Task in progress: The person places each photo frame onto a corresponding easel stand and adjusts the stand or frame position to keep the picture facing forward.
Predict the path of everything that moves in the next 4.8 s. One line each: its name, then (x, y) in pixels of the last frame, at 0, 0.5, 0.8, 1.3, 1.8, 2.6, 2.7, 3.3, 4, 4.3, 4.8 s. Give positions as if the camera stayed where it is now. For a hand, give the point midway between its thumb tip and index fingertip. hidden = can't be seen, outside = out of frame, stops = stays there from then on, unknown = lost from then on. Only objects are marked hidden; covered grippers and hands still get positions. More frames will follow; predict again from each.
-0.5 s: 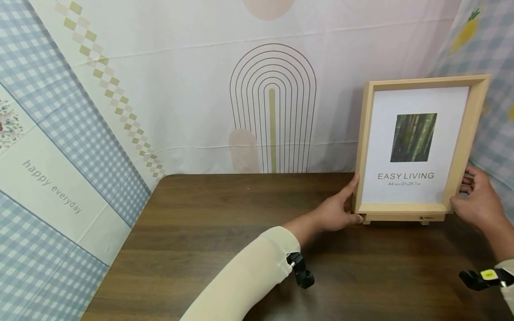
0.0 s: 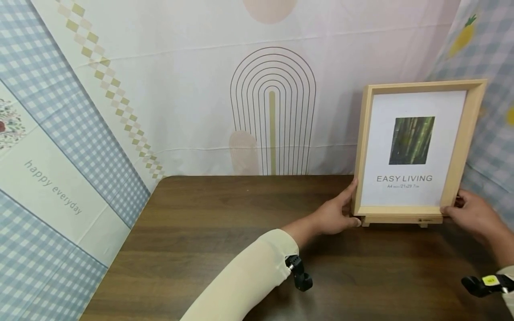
wooden photo frame with forest print: (411, 150) (411, 150) (408, 150) (406, 150) (403, 150) (399, 150) (399, 150) (392, 151) stops
left hand: (360, 199) (359, 199) (355, 198) (352, 201) (350, 204) (349, 205) (349, 206) (342, 206) stops
right hand: (447, 201) (447, 200) (444, 200) (439, 200) (435, 201) (433, 199) (434, 199) (426, 200) (424, 200) stops

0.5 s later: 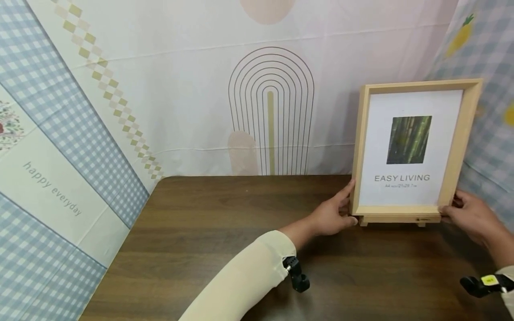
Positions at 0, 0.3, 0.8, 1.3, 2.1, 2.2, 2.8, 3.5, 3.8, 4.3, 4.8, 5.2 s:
wooden photo frame with forest print: (409, 150) (406, 149) (404, 150) (401, 150) (397, 150) (397, 150) (390, 150) (388, 150) (388, 151) (387, 150) (382, 151) (376, 151)
left hand: (357, 199) (353, 198) (350, 200) (348, 203) (347, 205) (347, 205) (340, 205) (341, 207) (340, 206) (340, 207) (335, 206) (330, 208)
right hand: (445, 199) (441, 199) (437, 199) (433, 200) (431, 198) (431, 198) (424, 199) (422, 199) (421, 199) (420, 200) (415, 201) (410, 201)

